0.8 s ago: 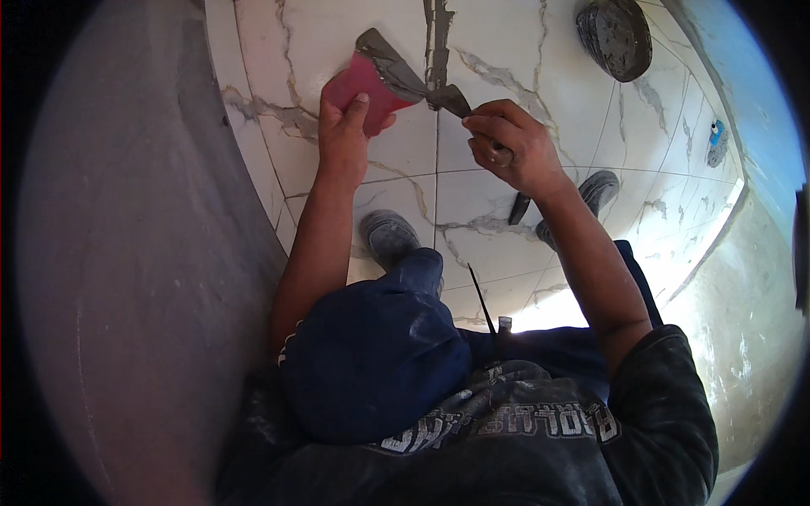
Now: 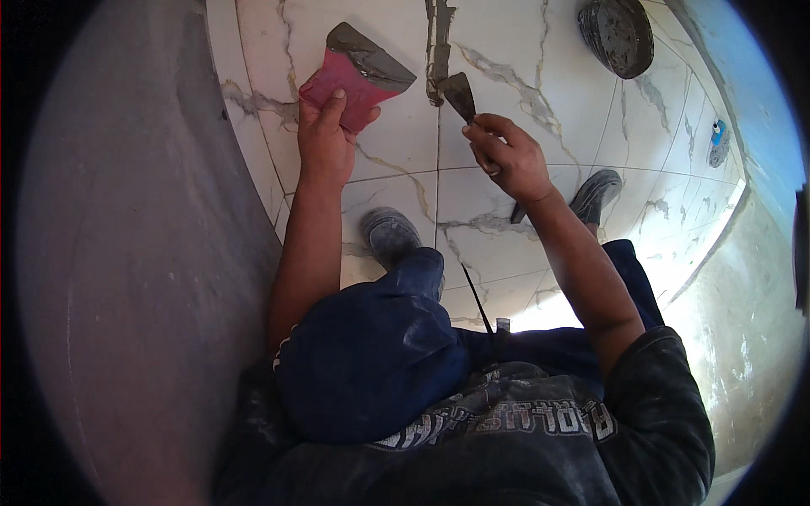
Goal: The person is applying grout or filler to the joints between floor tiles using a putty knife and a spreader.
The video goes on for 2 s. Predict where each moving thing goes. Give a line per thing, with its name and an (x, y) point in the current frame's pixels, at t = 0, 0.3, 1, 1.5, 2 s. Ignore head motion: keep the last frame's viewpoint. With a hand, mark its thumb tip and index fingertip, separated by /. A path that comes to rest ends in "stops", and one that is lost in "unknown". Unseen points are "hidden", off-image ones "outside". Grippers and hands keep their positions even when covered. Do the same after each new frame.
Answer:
red plastic grout spreader: (358, 75) (355, 73) (351, 74) (345, 72) (340, 72)
small metal putty knife: (470, 119) (482, 109) (458, 99) (466, 98) (466, 111)
left hand: (340, 90)/(333, 70) (336, 90)/(331, 71) (332, 91)/(327, 72) (326, 90)/(321, 72) (321, 90)/(316, 71)
right hand: (480, 145)/(468, 131) (482, 131)/(481, 112) (456, 122)/(461, 102) (461, 120)/(464, 99) (472, 128)/(472, 114)

